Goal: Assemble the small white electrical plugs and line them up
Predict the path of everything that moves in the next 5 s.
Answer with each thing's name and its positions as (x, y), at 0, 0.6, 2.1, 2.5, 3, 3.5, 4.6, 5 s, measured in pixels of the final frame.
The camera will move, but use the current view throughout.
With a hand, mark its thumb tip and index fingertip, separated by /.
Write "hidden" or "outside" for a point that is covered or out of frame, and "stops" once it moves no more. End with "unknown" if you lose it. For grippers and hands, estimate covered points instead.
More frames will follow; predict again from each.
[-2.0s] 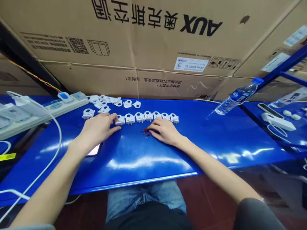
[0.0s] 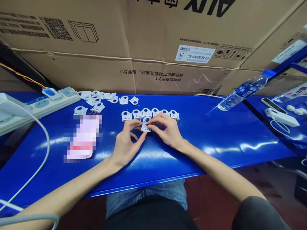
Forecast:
small white plug: (146, 125) (146, 126) (141, 119) (117, 111) (114, 118) hidden (114, 118) (114, 118)
small white plug: (127, 116) (127, 116) (127, 116) (127, 116) (127, 116) (127, 116) (147, 126) (147, 127)
left hand: (147, 132)/(140, 123) (147, 134)/(141, 123) (136, 125)/(139, 120) (118, 115)/(117, 113) (115, 120)/(113, 118) (127, 122)/(127, 118) (142, 133)/(148, 128) (142, 132)/(147, 127)
right hand: (148, 125)/(148, 125) (149, 127)/(146, 126) (148, 128)/(145, 114) (148, 128)/(144, 115) (149, 129)/(144, 127) (149, 129)/(148, 129) (151, 124)/(148, 124) (149, 126)/(148, 125)

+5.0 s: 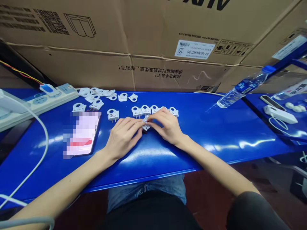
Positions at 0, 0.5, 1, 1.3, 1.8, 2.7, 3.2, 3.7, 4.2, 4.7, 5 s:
small white plug: (146, 123) (146, 124) (146, 124) (145, 119) (144, 118) (143, 119) (124, 110) stops
small white plug: (137, 111) (137, 111) (137, 111) (137, 111) (137, 111) (137, 111) (137, 111) (137, 111) (135, 114) (141, 115) (146, 119)
left hand: (141, 129)/(146, 124) (141, 129)/(146, 124) (141, 128)/(145, 124) (139, 127)/(143, 122) (137, 125)/(142, 121) (137, 125)/(144, 122) (125, 116)/(125, 113) (127, 116)/(126, 112) (134, 118)/(134, 115) (134, 120)/(138, 116) (138, 123)/(142, 120)
right hand: (148, 122)/(147, 122) (148, 123)/(147, 122) (148, 122)/(144, 120) (149, 121)/(145, 113) (150, 120)/(147, 111) (150, 120)/(147, 113) (149, 122)/(144, 119) (146, 128)/(142, 127) (144, 135)/(144, 133) (150, 122)/(147, 122) (154, 115)/(150, 115)

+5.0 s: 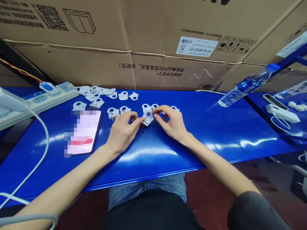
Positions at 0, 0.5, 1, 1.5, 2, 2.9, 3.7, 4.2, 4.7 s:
small white plug: (148, 118) (149, 120) (149, 121) (149, 121) (141, 113) (137, 113) stops
small white plug: (146, 107) (146, 107) (146, 107) (146, 107) (146, 107) (148, 117) stops
left hand: (139, 122)/(143, 119) (143, 126)/(147, 123) (143, 126)/(147, 123) (143, 126)/(147, 123) (137, 120)/(139, 116) (133, 117)/(133, 112) (134, 118)/(135, 111) (134, 118)/(137, 114) (134, 118)/(139, 115)
right hand: (155, 114)/(151, 114) (150, 117)/(150, 117) (149, 118)/(150, 118) (148, 120)/(150, 119) (156, 115)/(151, 111) (154, 120)/(151, 120) (153, 121)/(151, 121) (152, 121)/(150, 121) (146, 132)/(142, 132)

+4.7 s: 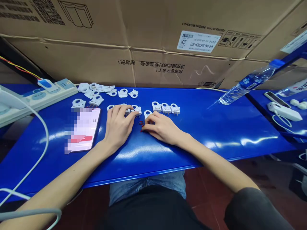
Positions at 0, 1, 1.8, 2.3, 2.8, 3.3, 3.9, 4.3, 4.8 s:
small white plug: (148, 114) (149, 115) (148, 116) (147, 119) (148, 119) (149, 119) (149, 119) (149, 121) (148, 117)
left hand: (134, 116)/(138, 113) (133, 117)/(139, 112) (134, 118)/(140, 112) (134, 118)/(140, 111) (145, 124)/(146, 121) (144, 123)/(146, 120) (143, 124)/(148, 120) (144, 124)/(147, 122) (143, 122)/(144, 119)
right hand: (146, 130)/(141, 129) (156, 115)/(151, 114) (152, 117)/(147, 117) (152, 118)/(146, 118) (155, 113)/(152, 114) (151, 117)/(148, 118) (151, 118)/(146, 118) (151, 117)/(147, 117) (152, 115)/(147, 113)

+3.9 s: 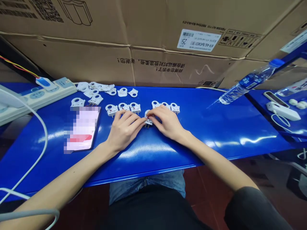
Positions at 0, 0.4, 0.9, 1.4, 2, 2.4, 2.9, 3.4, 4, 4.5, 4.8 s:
small white plug: (149, 118) (149, 120) (148, 116) (144, 113) (147, 106) stops
small white plug: (155, 104) (155, 104) (155, 104) (155, 104) (155, 104) (156, 105) (152, 119) (154, 121) (151, 123) (153, 122) (154, 120)
left hand: (143, 123)/(148, 119) (143, 123)/(147, 121) (142, 121)/(144, 119) (141, 119)/(141, 116) (144, 123)/(140, 120) (140, 124)/(141, 121) stops
right hand: (151, 117)/(146, 117) (151, 116)/(147, 116) (152, 115)/(147, 112) (150, 119)/(149, 118) (151, 110)/(151, 108) (154, 107)/(153, 103) (156, 120)/(153, 123) (151, 120)/(149, 120) (146, 125)/(145, 124) (145, 125)/(144, 122) (151, 116)/(148, 118)

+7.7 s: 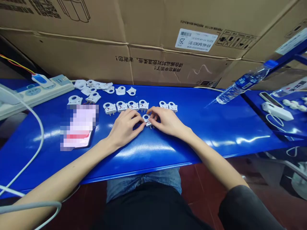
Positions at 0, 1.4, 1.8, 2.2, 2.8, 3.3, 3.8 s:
small white plug: (147, 120) (148, 121) (149, 122) (150, 118) (155, 107) (154, 103) (154, 103)
left hand: (144, 123)/(144, 123) (142, 122)/(146, 119) (142, 122)/(145, 120) (140, 121)/(142, 120) (138, 122)/(136, 118) (139, 121)/(140, 121) (139, 119)/(140, 118)
right hand: (151, 118)/(147, 115) (151, 120)/(147, 117) (148, 128)/(146, 119) (151, 123)/(152, 120) (159, 111)/(156, 110) (160, 106)/(158, 100) (166, 112)/(164, 110)

